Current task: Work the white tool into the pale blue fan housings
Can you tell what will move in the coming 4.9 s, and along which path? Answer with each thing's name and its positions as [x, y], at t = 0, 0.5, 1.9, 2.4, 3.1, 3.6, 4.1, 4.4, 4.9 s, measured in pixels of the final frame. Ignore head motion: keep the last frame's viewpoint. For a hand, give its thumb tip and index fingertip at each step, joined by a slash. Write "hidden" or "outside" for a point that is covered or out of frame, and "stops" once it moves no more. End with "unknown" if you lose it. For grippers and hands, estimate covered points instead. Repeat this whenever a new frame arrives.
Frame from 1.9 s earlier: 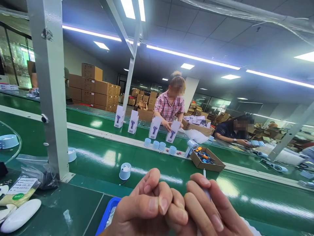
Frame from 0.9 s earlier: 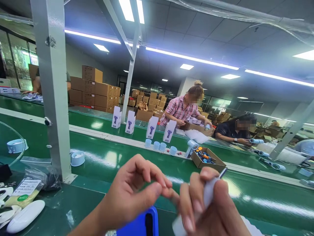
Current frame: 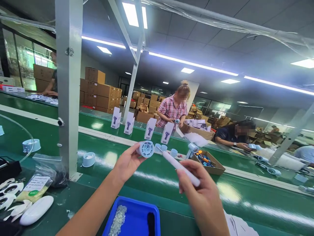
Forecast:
white pen-shaped tool: [181, 168] [193, 176] hidden hidden [165, 158] [182, 159] [155, 193] [145, 204] [142, 207]
pale blue fan housing: [146, 149] [154, 152] hidden [157, 147] [141, 149] [147, 161] [138, 179] stops
left hand: [141, 145]/[144, 144] [148, 147]/[148, 144] unknown
right hand: [178, 168]/[178, 162] [189, 176]/[193, 169] unknown

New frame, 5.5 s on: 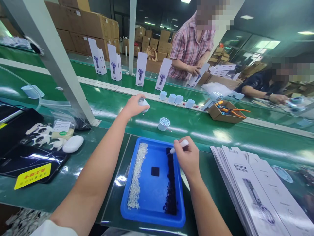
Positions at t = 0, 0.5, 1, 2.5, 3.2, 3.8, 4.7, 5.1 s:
white pen-shaped tool: [179, 146] [175, 148] [172, 152] [189, 136] [186, 137] [180, 139] [172, 141] [161, 146]
pale blue fan housing: [144, 105] [145, 95] [140, 97] [189, 109] [191, 114] [217, 111] [158, 104] [157, 121]
left hand: [148, 107]/[146, 99] [150, 93]/[146, 84] [150, 90]/[145, 82] [180, 108]/[172, 110] [182, 112]/[172, 113] [187, 104]/[172, 117] [162, 112]/[154, 101] [159, 126]/[162, 114]
right hand: [176, 140]/[180, 148] [171, 143]/[175, 150] [166, 147]/[170, 154] [189, 136]/[186, 132] [186, 137]/[183, 132] [181, 139]/[171, 144] [171, 140]/[173, 141] [162, 144]/[160, 143]

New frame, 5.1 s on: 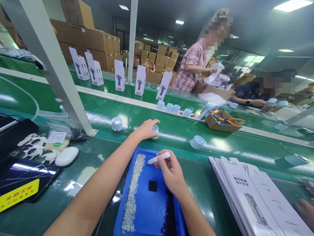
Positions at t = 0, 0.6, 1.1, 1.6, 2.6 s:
white pen-shaped tool: [159, 158] [160, 160] [160, 160] [173, 161] [181, 150]
pale blue fan housing: [117, 124] [117, 124] [124, 125] [130, 127] [186, 114]
left hand: [157, 136]/[160, 124] [149, 125]/[150, 121] [138, 130]/[136, 124] [134, 131]/[135, 122] [165, 113]/[164, 115]
right hand: [160, 156]/[158, 155] [159, 157]/[159, 157] [159, 157]/[159, 158] [170, 155]/[172, 162] [181, 151]/[179, 147]

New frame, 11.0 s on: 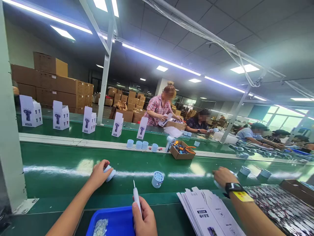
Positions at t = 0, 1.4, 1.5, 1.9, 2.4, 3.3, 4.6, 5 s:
white pen-shaped tool: [137, 200] [133, 211] [131, 213] [127, 218] [130, 217] [143, 212] [138, 227] outside
pale blue fan housing: [109, 173] [114, 174] [114, 174] [112, 174] [112, 178] [118, 177] [119, 170] [116, 167]
left hand: [110, 168]/[110, 165] [120, 176]/[117, 171] [120, 177]/[116, 172] [121, 173]/[112, 173] [120, 177]/[114, 171] [123, 181]/[120, 175] [124, 167]/[121, 168] [121, 166]/[118, 166]
right hand: [136, 199]/[131, 198] [133, 208]/[134, 209] [132, 209]/[132, 209] [128, 214]/[127, 214] [130, 212]/[130, 215] [139, 204]/[143, 214] [133, 214]/[139, 226] [118, 233]/outside

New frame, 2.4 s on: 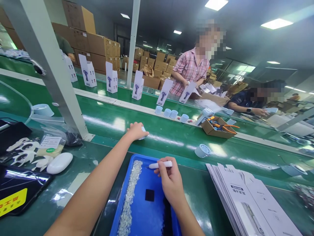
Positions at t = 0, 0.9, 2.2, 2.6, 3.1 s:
white pen-shaped tool: [160, 165] [173, 165] [169, 173] [161, 178] [163, 182]
pale blue fan housing: [142, 132] [147, 133] [150, 127] [149, 123] [152, 125]
left hand: [148, 134]/[143, 128] [151, 137]/[148, 132] [154, 126]/[151, 126] [152, 124]/[149, 123] [155, 125]/[152, 124]
right hand: [161, 161]/[160, 163] [171, 158]/[173, 166] [165, 164]/[169, 173] [152, 171]/[162, 180] [151, 177]/[161, 185]

